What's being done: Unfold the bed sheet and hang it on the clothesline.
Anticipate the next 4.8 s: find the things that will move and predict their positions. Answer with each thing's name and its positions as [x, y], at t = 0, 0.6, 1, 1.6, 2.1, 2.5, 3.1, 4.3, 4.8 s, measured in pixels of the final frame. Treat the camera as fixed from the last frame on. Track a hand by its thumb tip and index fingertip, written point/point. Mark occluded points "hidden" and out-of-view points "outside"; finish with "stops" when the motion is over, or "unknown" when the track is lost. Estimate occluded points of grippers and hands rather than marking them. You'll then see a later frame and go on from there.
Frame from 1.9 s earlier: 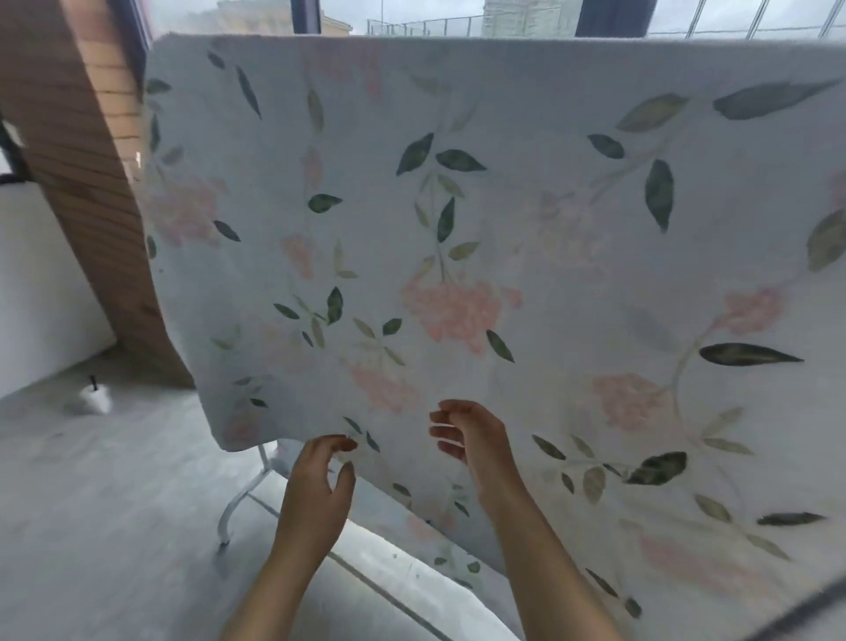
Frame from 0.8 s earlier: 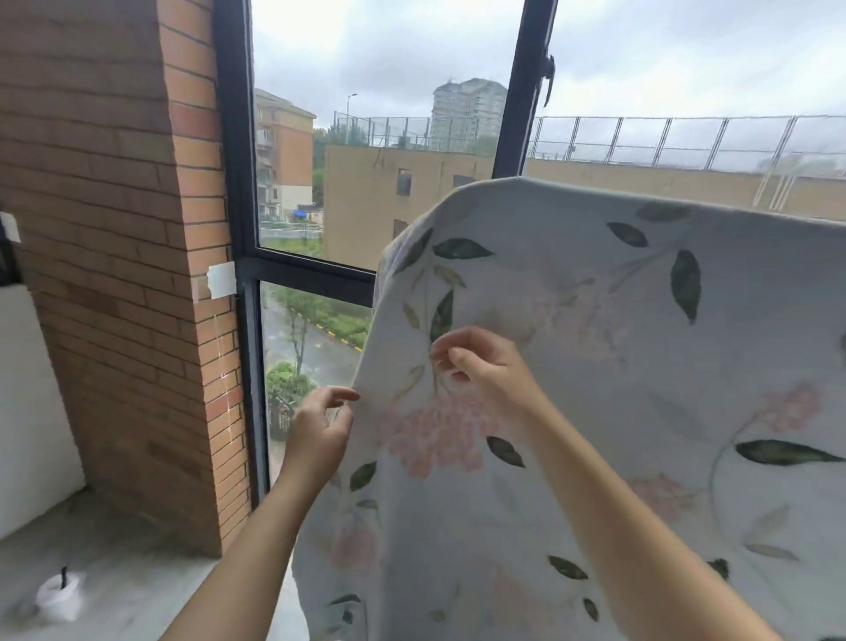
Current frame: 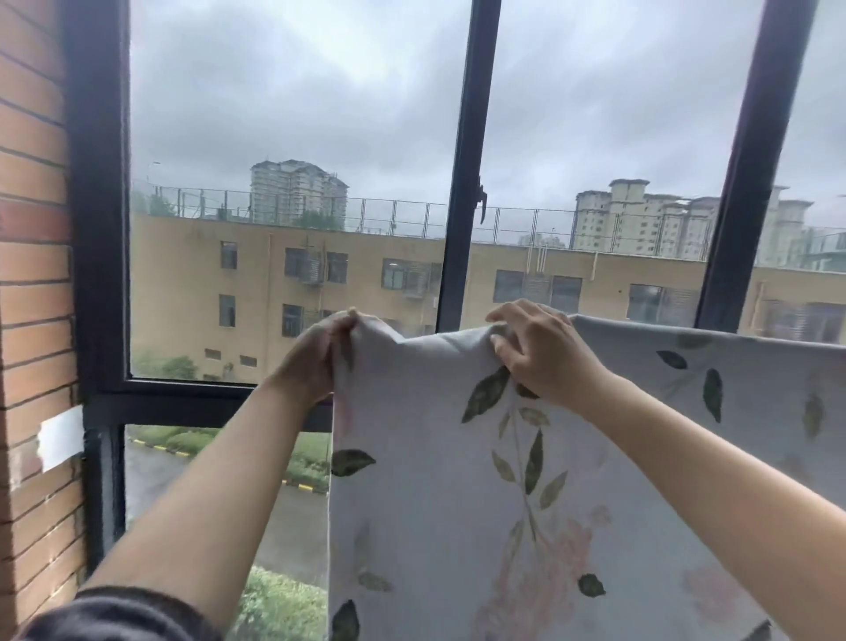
white floral bed sheet: [568, 489] [555, 484] [549, 502] [505, 467] [533, 492] [530, 492] [708, 541] outside outside
left hand: [357, 312]/[373, 325] [305, 345]/[312, 353] [287, 382]/[297, 388] [218, 282]/[218, 284] [224, 356]/[222, 366] [230, 352]/[232, 368] [329, 535]/[337, 545] outside outside
right hand: [492, 335]/[487, 319] [465, 330]/[481, 347] [462, 392]/[481, 404] [468, 312]/[483, 333] [463, 367]/[488, 381] [516, 313]/[527, 327] [551, 531]/[533, 481] outside outside

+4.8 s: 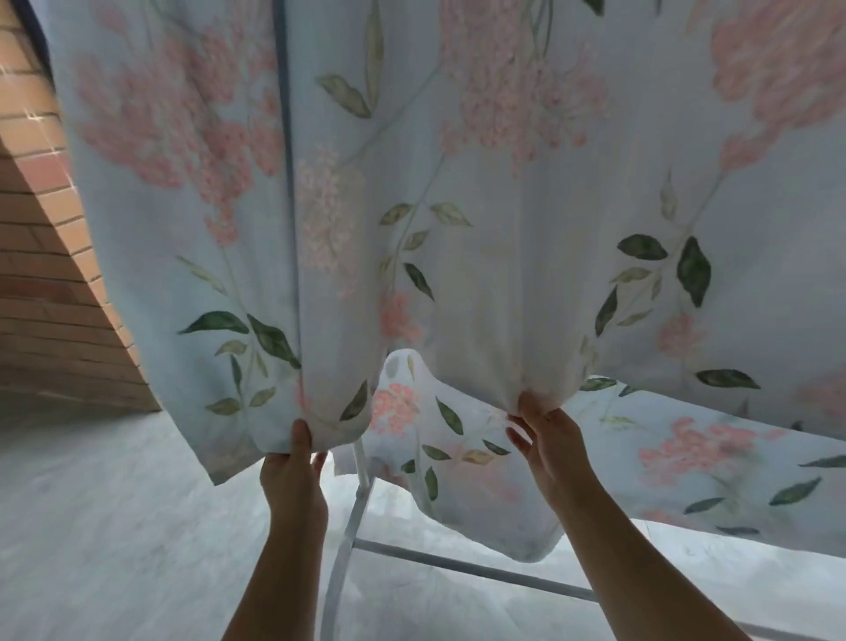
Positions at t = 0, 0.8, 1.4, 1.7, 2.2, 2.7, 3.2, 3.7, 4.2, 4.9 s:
white floral bed sheet: [476, 238] [478, 272] [476, 284] [479, 289] [472, 283] [448, 293] [474, 286] [521, 279] [547, 299] [557, 309]
left hand: [300, 420]/[297, 414] [293, 491]/[287, 498] [320, 512]/[317, 503] [341, 511]/[338, 504] [309, 507]/[311, 499] [250, 516]/[255, 511] [282, 512]/[317, 521] [493, 499]/[499, 502] [500, 476]/[500, 475] [479, 493]/[480, 491]
right hand: [519, 394]/[517, 392] [549, 481]/[550, 490] [534, 507]/[527, 503] [469, 496]/[468, 486] [444, 495]/[445, 489] [397, 500]/[402, 504] [462, 489]/[462, 486] [635, 482]/[641, 478] [655, 497]/[652, 492] [653, 527]/[646, 520]

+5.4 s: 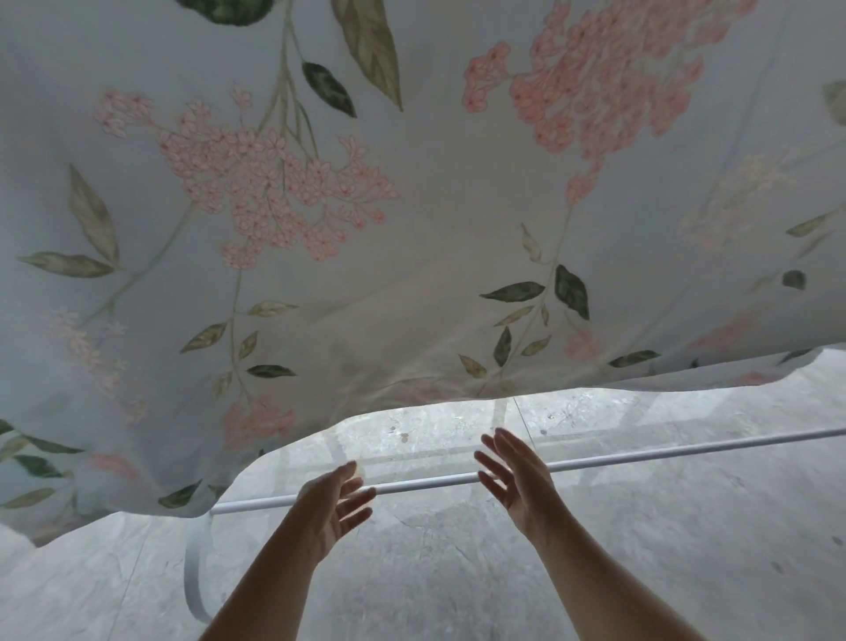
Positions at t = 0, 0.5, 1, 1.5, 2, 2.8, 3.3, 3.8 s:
white floral bed sheet: [410, 211] [410, 211] [410, 211] [410, 211] [410, 211] [671, 122] [663, 150] [661, 166]
left hand: [360, 468]/[360, 477] [457, 421]/[469, 423] [542, 370]/[555, 372] [697, 350]/[711, 353] [783, 352]/[795, 359] [679, 337]/[673, 334] [643, 362]/[637, 364] [639, 376]/[638, 378]
right hand: [492, 436]/[492, 432] [569, 439]/[552, 433] [681, 382]/[672, 377] outside outside [818, 305]/[814, 311] [784, 349]/[787, 358] [778, 367]/[784, 378]

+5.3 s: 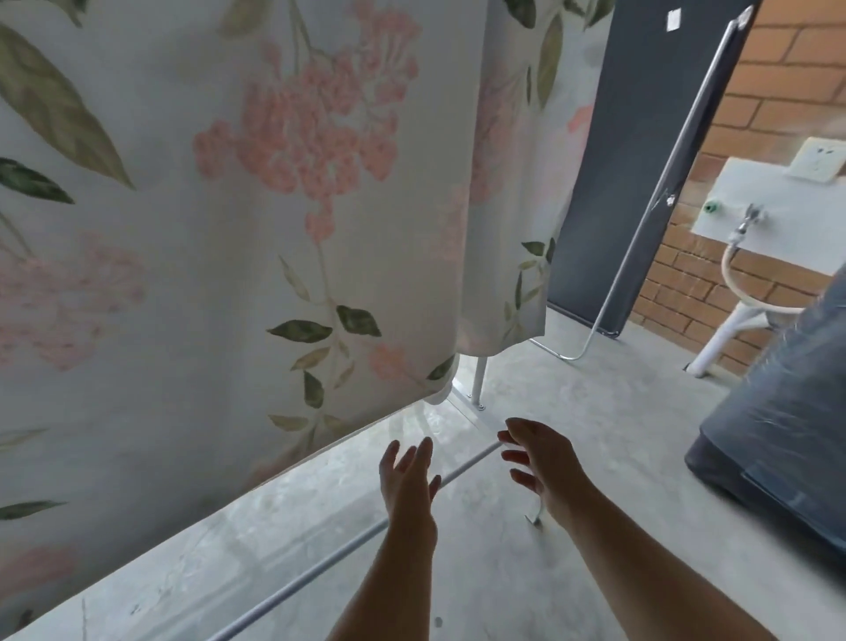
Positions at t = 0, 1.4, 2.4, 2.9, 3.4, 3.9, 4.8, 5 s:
white floral bed sheet: [251, 251] [353, 243] [344, 249] [279, 247] [279, 247] [279, 247] hidden hidden
left hand: [433, 442]/[405, 437] [382, 391]/[383, 400] [388, 408]/[399, 422] [432, 319]/[443, 321] [522, 80]/[538, 86] unknown
right hand: [510, 420]/[504, 421] [495, 375]/[499, 380] [495, 398]/[511, 403] [515, 356]/[509, 348] [574, 117]/[562, 104] outside outside outside

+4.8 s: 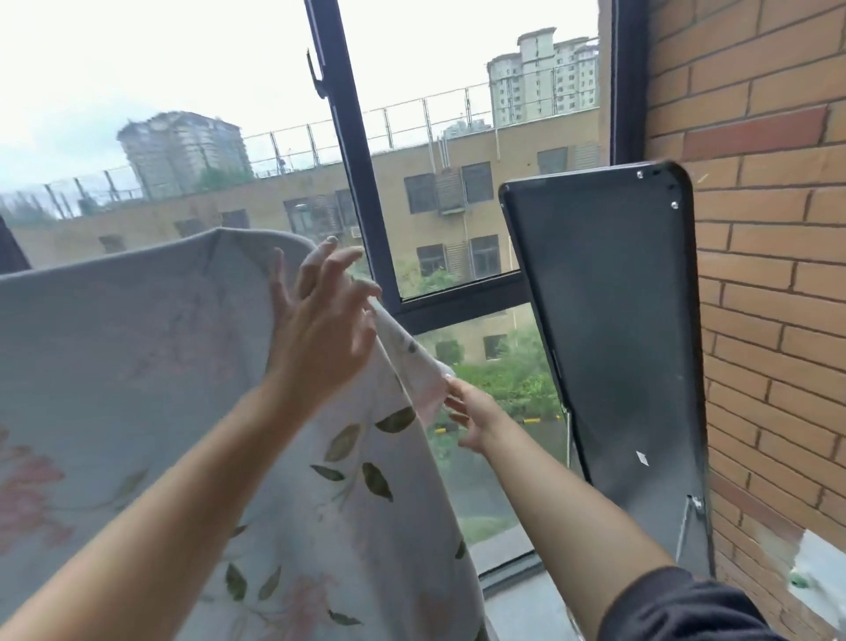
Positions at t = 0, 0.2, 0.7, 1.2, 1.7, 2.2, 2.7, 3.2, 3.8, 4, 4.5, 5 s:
white floral bed sheet: [225, 449] [233, 445] [320, 428] [367, 409] [348, 399] [332, 404] [335, 395] [331, 408] [241, 415] [216, 413] [123, 433] [25, 457]
left hand: [367, 320]/[371, 304] [347, 280]/[343, 274] [359, 260]/[331, 257] [355, 236]/[348, 252] [330, 229]/[297, 238] [273, 212]/[261, 245] [282, 213]/[269, 235] [276, 219]/[259, 240] [273, 219]/[261, 237] [270, 219]/[261, 234] [164, 226]/[165, 262] [18, 256]/[35, 290]
right hand: [441, 377]/[438, 389] [436, 372]/[435, 386] [549, 269]/[545, 258] [562, 268]/[545, 270] [607, 162]/[600, 155] [596, 151]/[591, 144] [597, 151]/[595, 141] [578, 185]/[575, 187] [449, 280]/[449, 283] [435, 283]/[445, 294] [272, 213]/[288, 261] [216, 212]/[241, 260]

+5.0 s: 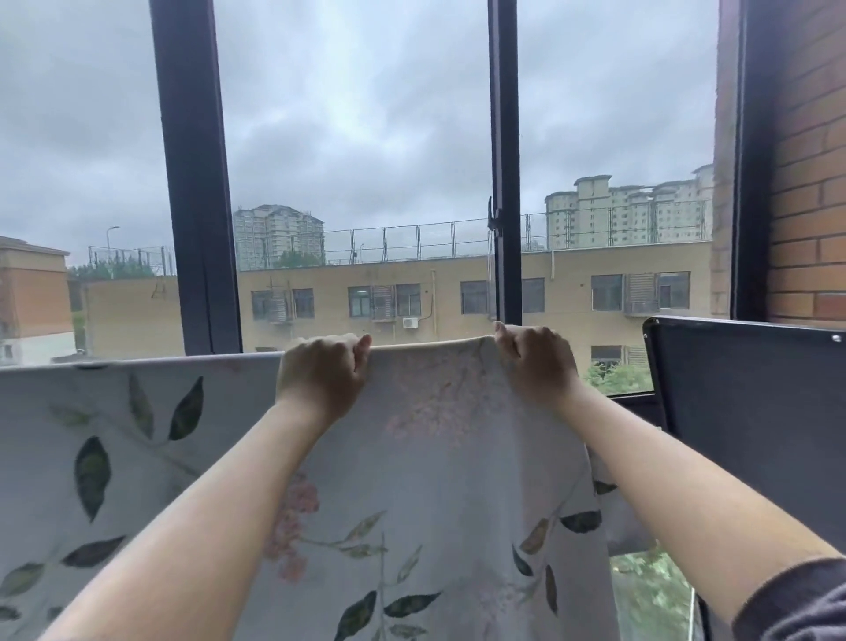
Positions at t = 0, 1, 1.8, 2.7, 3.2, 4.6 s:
white floral bed sheet: [330, 496] [364, 493] [298, 497] [129, 517] [73, 520] outside
left hand: [366, 334]/[350, 358] [378, 334]/[362, 367] [216, 341]/[203, 372] [35, 349]/[40, 386] outside outside
right hand: [500, 321]/[514, 361] [495, 344]/[500, 374] [439, 318]/[467, 353] [250, 331]/[281, 369] [114, 336]/[160, 370] outside

